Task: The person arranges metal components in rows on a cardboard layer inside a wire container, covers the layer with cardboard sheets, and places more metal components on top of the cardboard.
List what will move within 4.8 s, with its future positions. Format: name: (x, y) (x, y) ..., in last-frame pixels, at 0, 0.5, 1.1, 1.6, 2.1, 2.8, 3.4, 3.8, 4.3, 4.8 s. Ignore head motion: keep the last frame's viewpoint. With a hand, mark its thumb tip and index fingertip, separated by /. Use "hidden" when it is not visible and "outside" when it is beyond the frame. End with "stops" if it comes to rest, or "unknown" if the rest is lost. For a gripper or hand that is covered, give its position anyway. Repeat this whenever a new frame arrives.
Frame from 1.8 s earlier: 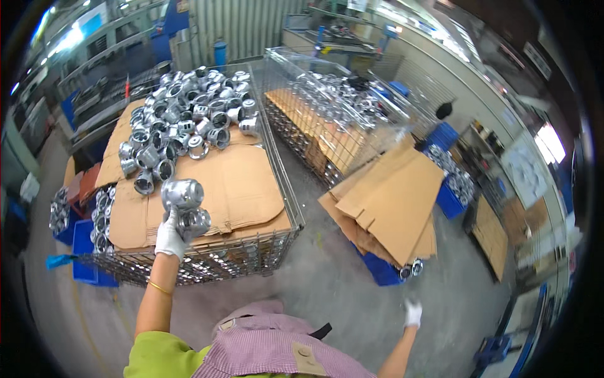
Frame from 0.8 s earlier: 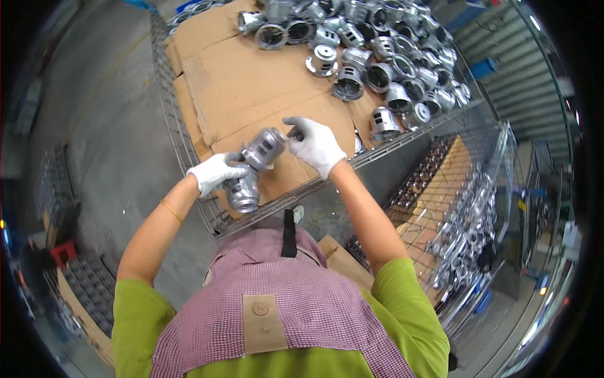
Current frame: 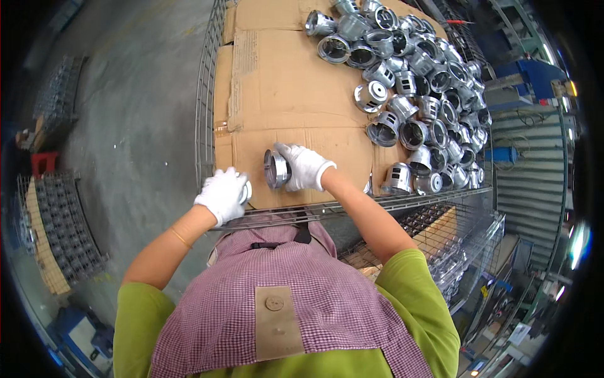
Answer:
silver metal housing: (240, 190) (236, 194) (238, 196) (223, 198) stops
silver metal housing: (278, 169) (261, 185) (263, 188) (264, 194) stops
silver metal housing: (384, 129) (384, 129) (384, 129) (376, 121) (323, 161) (300, 190) stops
silver metal housing: (397, 179) (397, 179) (397, 179) (384, 176) (362, 164) (331, 186) (341, 183) stops
silver metal housing: (420, 160) (420, 160) (420, 160) (420, 160) (420, 160) (420, 160) (420, 160) (409, 156) (385, 156) (369, 182)
silver metal housing: (428, 183) (428, 183) (428, 183) (428, 183) (428, 183) (428, 183) (428, 183) (422, 181) (407, 177) (385, 180)
left hand: (246, 208)/(242, 181) (244, 206)/(235, 184) (241, 206)/(243, 182) (394, 130)/(380, 111) (332, 177)/(320, 132) (313, 207)/(304, 180) (345, 182)/(329, 163) (412, 160)/(408, 144) (386, 179)/(379, 144) (372, 199)/(372, 169)
right hand: (287, 185)/(278, 148) (260, 193)/(262, 175) (255, 203)/(260, 175) (382, 170)/(383, 168) (357, 174)/(362, 138) (326, 198)/(326, 181) (382, 169)/(380, 156) (410, 187)/(419, 171) (405, 175)/(407, 163) (381, 193)/(382, 170)

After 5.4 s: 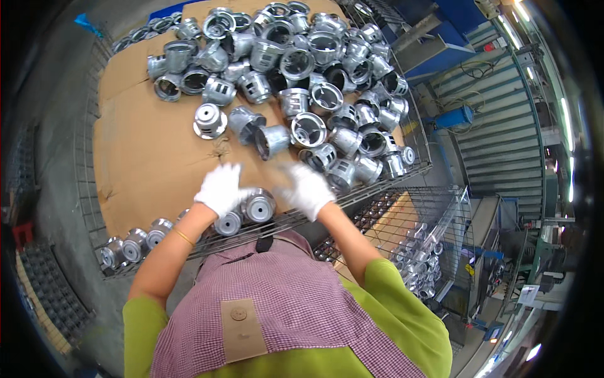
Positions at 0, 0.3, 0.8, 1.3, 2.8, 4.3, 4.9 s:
silver metal housing: (272, 141) (272, 138) (249, 166) (248, 169) (245, 170) hidden (242, 172)
silver metal housing: (320, 157) (318, 161) (289, 183) (294, 178) (292, 193) stops
silver metal housing: (341, 175) (341, 175) (341, 175) (341, 175) (317, 176) (322, 185) (322, 185)
silver metal housing: (308, 130) (308, 130) (308, 130) (308, 130) (308, 130) (325, 132) (322, 145)
silver metal housing: (367, 169) (367, 169) (367, 169) (367, 169) (367, 169) (349, 162) (403, 154)
silver metal housing: (393, 164) (393, 164) (393, 164) (393, 164) (393, 164) (393, 164) (391, 152)
left hand: (258, 193)/(240, 168) (279, 147)/(260, 127) (253, 174)/(250, 147) (258, 186)/(256, 154) (252, 184)/(247, 157) (335, 138)/(319, 106) (331, 154)/(316, 117)
right hand: (280, 190)/(283, 170) (314, 156)/(326, 151) (288, 183)/(284, 160) (285, 183)/(296, 156) (315, 191)/(314, 163) (342, 176)/(345, 147) (381, 151)/(385, 145)

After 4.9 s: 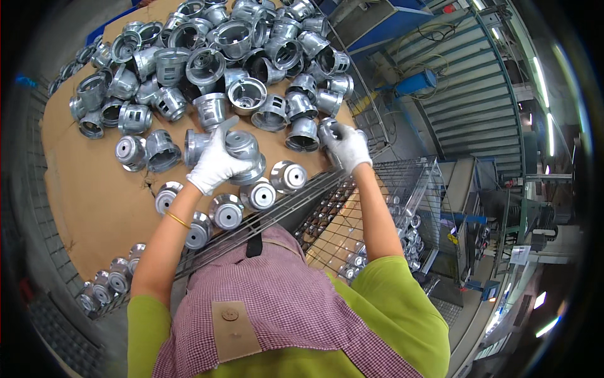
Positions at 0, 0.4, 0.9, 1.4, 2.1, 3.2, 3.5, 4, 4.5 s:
silver metal housing: (243, 156) (291, 144) (296, 137) (322, 154) (323, 164) (316, 164) stops
silver metal housing: (288, 177) (288, 177) (288, 177) (288, 177) (288, 177) (348, 145) stops
silver metal housing: (335, 142) (325, 132) (326, 119) (326, 120) (363, 102) (397, 130) (394, 132) (396, 135) (402, 140)
left hand: (256, 163)/(236, 122) (296, 148)/(279, 121) (301, 146)/(283, 115) (323, 172)/(326, 142) (313, 174)/(325, 149) (349, 147)/(333, 134) (353, 156)/(339, 137) (345, 155)/(347, 131) (353, 131)/(345, 126)
right hand: (321, 144)/(328, 134) (325, 148)/(342, 124) (325, 133)/(334, 118) (322, 132)/(331, 119) (368, 106)/(357, 97) (411, 133)/(395, 122) (408, 133)/(392, 124) (410, 136)/(396, 127) (414, 144)/(402, 133)

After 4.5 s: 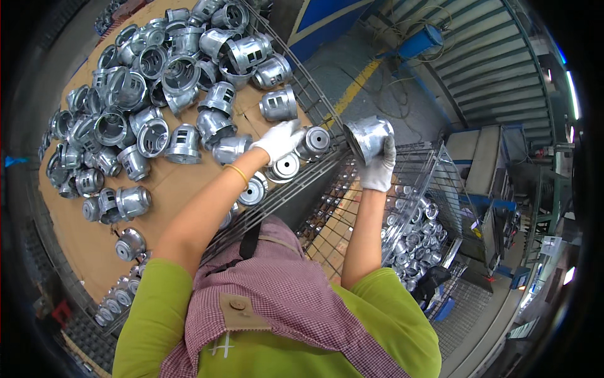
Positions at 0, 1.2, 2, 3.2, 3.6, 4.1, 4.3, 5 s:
silver metal housing: (368, 139) (249, 155) stops
silver metal housing: (278, 104) (284, 94) (275, 115) (285, 131) stops
silver metal housing: (232, 150) (242, 152) (236, 150) (212, 184) stops
silver metal housing: (183, 144) (183, 144) (183, 144) (183, 148) (153, 170) (161, 227) (166, 227) (154, 234)
silver metal housing: (215, 128) (215, 128) (215, 128) (210, 131) (200, 122) (189, 190) (197, 200) (182, 210)
silver metal housing: (218, 98) (218, 98) (218, 98) (218, 98) (218, 98) (218, 98) (218, 98) (246, 114)
left hand: (304, 133)/(298, 126) (266, 124)/(261, 118) (224, 171)/(230, 161) (181, 158)/(177, 137) (148, 164)/(141, 154) (158, 219)/(153, 216) (162, 219)/(157, 218) (138, 195)/(132, 197)
right hand: (391, 140)/(377, 123) (288, 93)/(293, 83) (291, 134)/(287, 120) (233, 136)/(222, 120) (207, 109)/(204, 99) (187, 180)/(183, 175) (197, 191)/(193, 186) (242, 109)/(250, 98)

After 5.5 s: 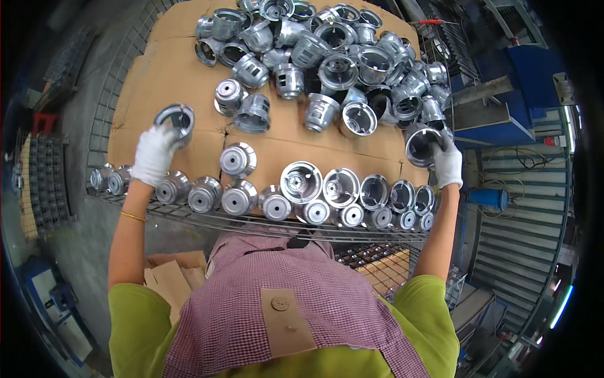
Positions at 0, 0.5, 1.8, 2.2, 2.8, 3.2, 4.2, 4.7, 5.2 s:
silver metal housing: (238, 160) (235, 158) (224, 148) (223, 159) (219, 169) (225, 169) (212, 168) stops
silver metal housing: (175, 125) (169, 158) (169, 158) (169, 158) (173, 160) (192, 166) (181, 168) stops
silver metal housing: (424, 146) (275, 139) (254, 176) stops
silver metal housing: (252, 113) (252, 113) (252, 113) (253, 112) (250, 112) (250, 112) (229, 101) (159, 146) (144, 161)
silver metal housing: (229, 96) (229, 96) (229, 96) (229, 96) (229, 96) (229, 96) (191, 110) (125, 138) (127, 160)
left hand: (177, 145)/(177, 133) (238, 166)/(239, 142) (222, 170)/(224, 144) (216, 162)/(215, 144) (174, 147)/(172, 132) (191, 157)/(195, 154) (193, 121)/(197, 99) (129, 132)/(134, 123) (127, 160)/(133, 149)
right hand: (433, 144)/(437, 129) (286, 132)/(287, 122) (257, 136)/(265, 124) (254, 114)/(270, 96) (228, 161)/(231, 151) (239, 160)/(240, 153) (243, 97)/(249, 88) (175, 138)/(176, 129) (165, 151)/(173, 136)

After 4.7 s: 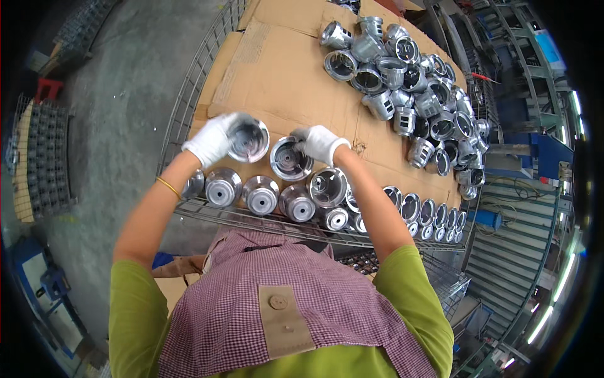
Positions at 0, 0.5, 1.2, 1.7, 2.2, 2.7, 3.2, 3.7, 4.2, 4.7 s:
silver metal housing: (291, 158) (289, 177) stops
silver metal housing: (246, 139) (244, 167) stops
silver metal housing: (340, 64) (340, 64) (334, 70) (200, 155) (202, 162) stops
silver metal housing: (378, 104) (378, 104) (386, 129) (321, 118) (226, 87) (209, 115) (200, 136) (192, 124) stops
silver metal housing: (336, 35) (336, 35) (336, 35) (336, 35) (336, 35) (336, 35) (301, 45) (240, 122) (237, 139) (237, 138)
silver metal housing: (367, 48) (367, 48) (367, 48) (367, 48) (367, 48) (367, 48) (367, 48) (367, 48) (337, 52) (283, 130)
left hand: (244, 131)/(253, 121) (235, 165)/(241, 151) (330, 59)/(329, 56) (205, 146)/(208, 135) (220, 60)/(237, 72) (220, 128)/(215, 98) (211, 133)/(201, 119) (253, 129)/(246, 105) (251, 148)/(240, 128) (259, 121)/(250, 107)
right hand: (297, 148)/(292, 137) (295, 164)/(296, 146) (400, 128)/(402, 119) (330, 112)/(332, 102) (246, 91)/(239, 64) (347, 57)/(348, 39) (307, 44)/(307, 39) (258, 104)/(265, 101) (342, 52)/(337, 42) (287, 114)/(289, 125)

